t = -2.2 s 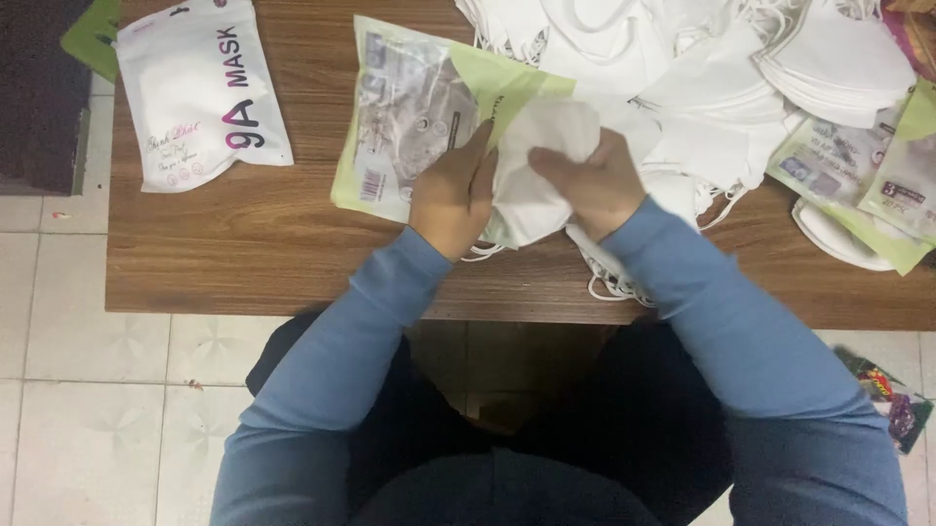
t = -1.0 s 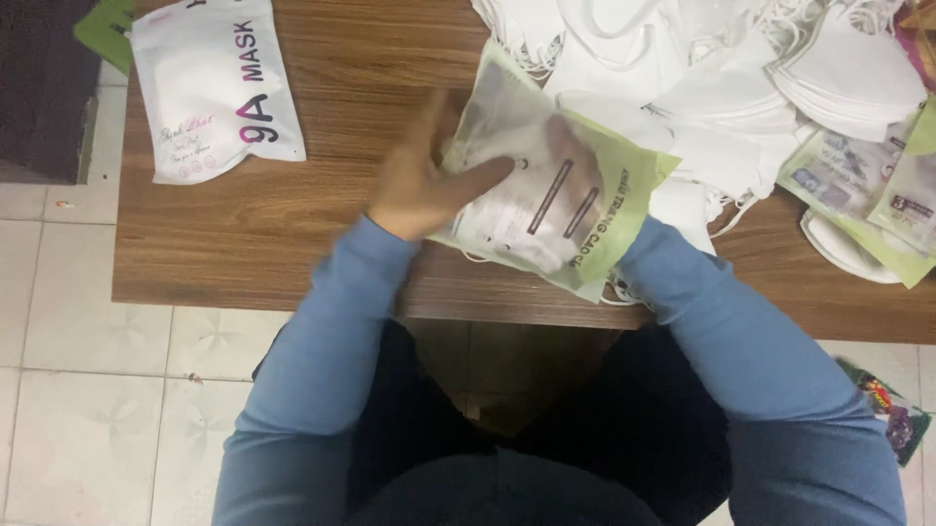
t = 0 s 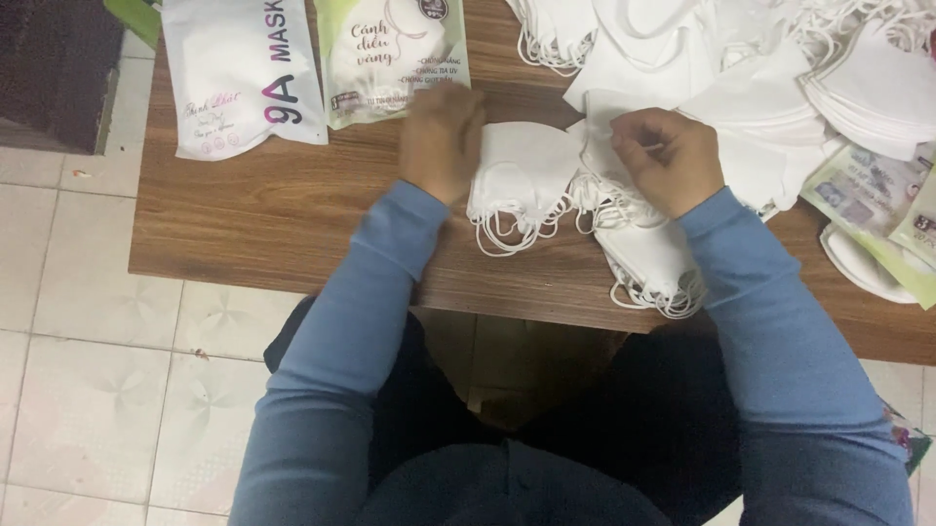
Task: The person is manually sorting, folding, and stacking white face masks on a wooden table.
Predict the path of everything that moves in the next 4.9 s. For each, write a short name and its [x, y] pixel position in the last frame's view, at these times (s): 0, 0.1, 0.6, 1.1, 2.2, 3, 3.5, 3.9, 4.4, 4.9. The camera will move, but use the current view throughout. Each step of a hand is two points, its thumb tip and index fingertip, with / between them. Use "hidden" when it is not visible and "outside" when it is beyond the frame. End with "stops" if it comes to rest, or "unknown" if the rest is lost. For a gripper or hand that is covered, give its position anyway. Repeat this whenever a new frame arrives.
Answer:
stack of white masks: [524, 172] [527, 169] [503, 187] [652, 153] [660, 151] stops
gathered bunch of white masks: hidden hidden hidden hidden [636, 159] [542, 165] [538, 163] [530, 156] [544, 181] [531, 144]
white face mask: hidden hidden hidden hidden hidden hidden [645, 143] [606, 171] [568, 185] hidden
left hand: [475, 115]/[482, 98] [487, 134]/[491, 105] [476, 149]/[453, 117] [498, 115]/[493, 100] [550, 163]/[545, 121] [507, 127]/[526, 131] [507, 130]/[523, 129] [515, 132]/[524, 120] [538, 136]/[548, 135] [499, 113]/[516, 113]
right hand: [621, 142]/[618, 128] [614, 139]/[616, 121] [506, 187]/[529, 111] [654, 154]/[676, 97] [662, 164]/[680, 129] [652, 150]/[678, 107] [675, 129]/[684, 118] [633, 136]/[638, 130] [592, 147]/[598, 145] [655, 134]/[667, 109]

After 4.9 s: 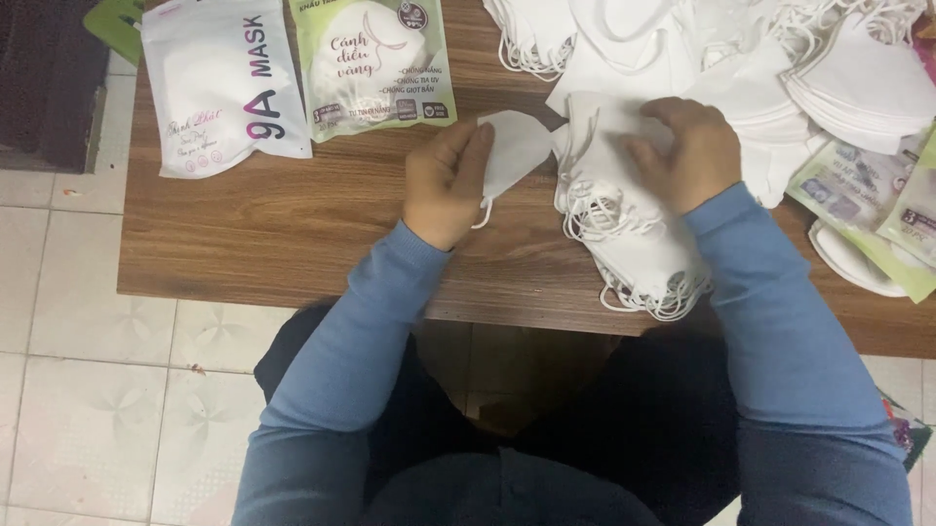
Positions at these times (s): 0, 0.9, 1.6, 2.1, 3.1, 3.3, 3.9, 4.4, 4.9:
gathered bunch of white masks: [509, 153] [514, 163] [508, 160] [536, 191] [504, 159] [502, 158] [503, 173] [537, 195] [499, 147]
white face mask: hidden [620, 138] [569, 187] [546, 194] hidden hidden hidden hidden hidden
white face mask: hidden hidden hidden hidden [612, 133] [613, 137] [559, 184] [548, 195] hidden
left hand: [475, 125]/[492, 123] [480, 129]/[500, 128] [485, 128]/[506, 123] [520, 147]/[530, 145] [481, 135]/[490, 122] [480, 133]/[486, 119] [501, 143]/[510, 129] [519, 150]/[524, 142] [470, 122]/[476, 102]
right hand: [634, 137]/[645, 111] [623, 156]/[655, 126] [592, 154]/[584, 151] [565, 163]/[564, 162] [634, 155]/[650, 124] [650, 142]/[652, 113] [587, 153]/[585, 141] [564, 160]/[567, 152] [636, 149]/[651, 112]

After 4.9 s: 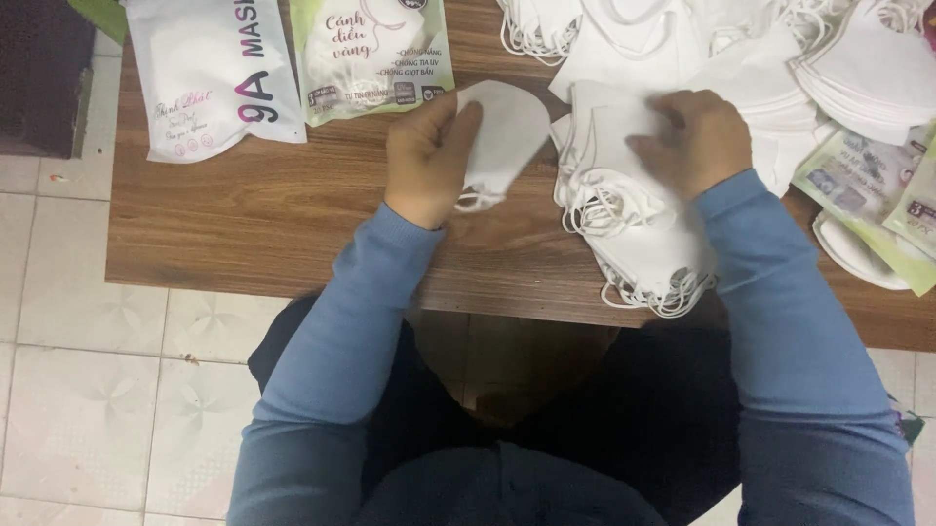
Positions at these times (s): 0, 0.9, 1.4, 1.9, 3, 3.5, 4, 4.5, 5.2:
gathered bunch of white masks: [502, 137] [504, 159] [539, 180] [532, 171] [508, 148] [537, 180] [543, 185] [514, 153] [499, 139]
white face mask: [617, 129] [562, 171] [548, 183] hidden hidden hidden hidden hidden hidden
white face mask: hidden hidden hidden hidden [588, 169] [549, 183] [549, 187] hidden hidden
left hand: [472, 111]/[479, 90] [501, 130]/[512, 121] [519, 137]/[527, 129] [509, 143]/[516, 131] [487, 127]/[494, 104] [520, 135]/[528, 125] [527, 142]/[534, 134] [486, 122]/[495, 96] [464, 111]/[465, 80]
right hand: [640, 142]/[656, 104] [590, 154]/[589, 136] [560, 162]/[565, 149] [581, 152]/[587, 138] [612, 144]/[607, 132] [562, 159]/[565, 151] [558, 160]/[561, 150] [625, 140]/[652, 92] [656, 106]/[663, 89]

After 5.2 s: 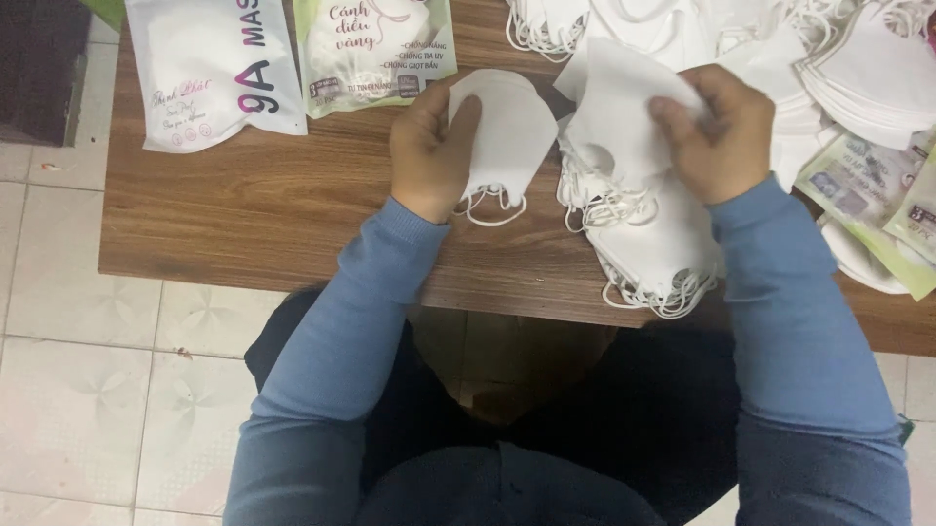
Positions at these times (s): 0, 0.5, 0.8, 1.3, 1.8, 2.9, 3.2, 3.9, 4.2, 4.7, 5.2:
gathered bunch of white masks: [505, 134] [531, 162] [540, 169] [559, 166] [515, 142] [530, 165] [525, 154] [504, 146] [506, 149] [534, 164] [538, 169]
white face mask: [626, 110] [548, 162] [543, 170] hidden hidden hidden hidden hidden hidden hidden hidden
white face mask: hidden hidden hidden hidden [619, 128] [541, 170] hidden hidden hidden hidden hidden
white face mask: hidden hidden hidden hidden hidden hidden [615, 120] [647, 88] [593, 147] [557, 167] [553, 169]
left hand: [470, 106]/[473, 74] [507, 127]/[513, 104] [518, 130]/[523, 109] [529, 164]/[555, 150] [487, 137]/[508, 110] [509, 121]/[515, 121] [503, 121]/[503, 121] [478, 109]/[480, 111] [492, 116]/[499, 114] [514, 128]/[521, 126] [518, 129]/[526, 130]
right hand: [662, 105]/[670, 89] [578, 162]/[570, 144] [563, 163]/[566, 158] [581, 167]/[584, 133] [628, 149]/[654, 99] [578, 149]/[575, 133] [620, 142]/[652, 89] [700, 78]/[710, 70] [622, 130]/[626, 113] [592, 145]/[589, 136] [582, 145]/[583, 139]

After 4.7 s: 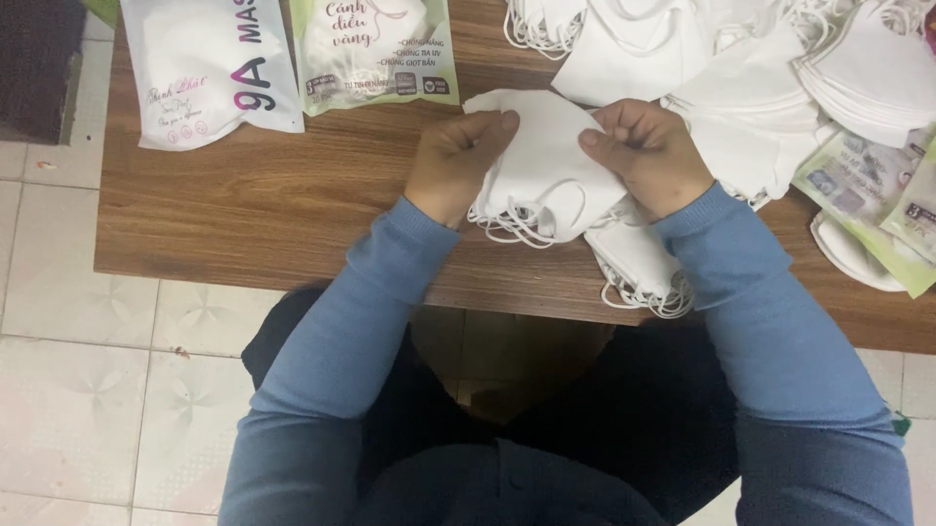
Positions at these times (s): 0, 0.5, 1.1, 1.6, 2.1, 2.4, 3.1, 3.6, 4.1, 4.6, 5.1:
gathered bunch of white masks: [529, 161] [534, 166] [517, 150] [502, 135] [508, 152] [534, 157] [534, 163] [516, 150] [510, 143] [498, 144] [531, 151]
white face mask: hidden hidden [604, 140] [640, 105] [564, 153] [555, 157] hidden hidden hidden hidden hidden
white face mask: hidden hidden hidden hidden hidden hidden hidden [604, 144] [609, 140] [585, 135] [551, 154]
left hand: [509, 125]/[517, 122] [513, 126]/[521, 126] [493, 120]/[491, 115] [475, 103]/[477, 98] [507, 122]/[507, 114] [517, 129]/[521, 119] [518, 134]/[527, 129] [490, 118]/[503, 123] [481, 111]/[483, 107] [488, 113]/[488, 105] [507, 116]/[520, 122]
right hand: [588, 141]/[584, 132] [578, 142]/[579, 136] [606, 151]/[636, 94] [681, 89]/[690, 77] [603, 131]/[604, 127] [594, 136]/[594, 127] [555, 162]/[558, 96] [630, 131]/[627, 98] [631, 131]/[641, 102] [633, 111]/[635, 98] [594, 132]/[592, 123]

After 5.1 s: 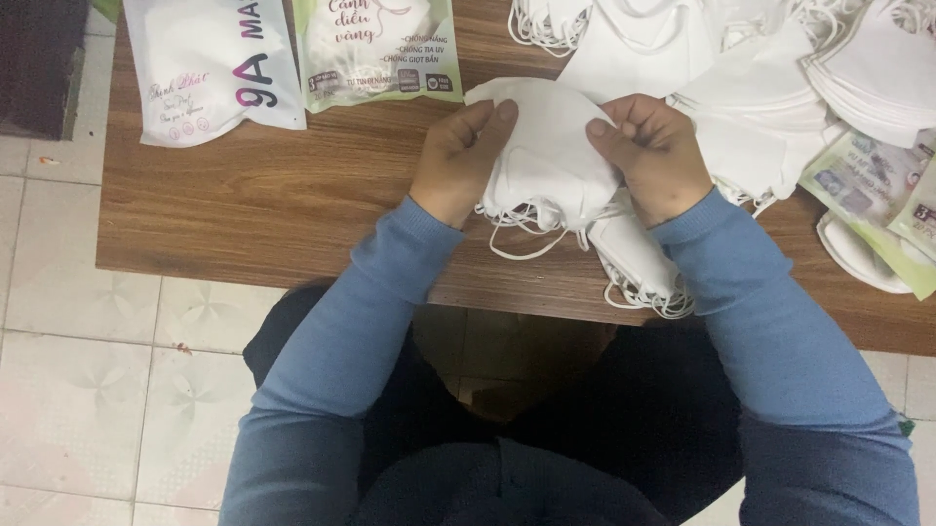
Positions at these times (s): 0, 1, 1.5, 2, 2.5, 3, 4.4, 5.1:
gathered bunch of white masks: [532, 149] [509, 132] [509, 132] [504, 149] [539, 160] [531, 152] [506, 135] [530, 158]
white face mask: hidden [598, 146] [620, 139] [572, 163] [561, 169] hidden hidden hidden
white face mask: hidden hidden hidden hidden hidden hidden [634, 104] [554, 161]
left hand: [508, 114]/[521, 119] [485, 105]/[489, 98] [482, 103]/[482, 96] [503, 118]/[507, 113] [522, 124]/[533, 121] [509, 124]/[514, 121] [484, 107]/[488, 94] [515, 125]/[523, 121]
right hand: [596, 130]/[594, 121] [606, 156]/[632, 105] [634, 128]/[653, 106] [584, 166]/[575, 129] [557, 164]/[574, 165] [591, 131]/[596, 127] [688, 77]/[705, 63] [589, 134]/[594, 126]

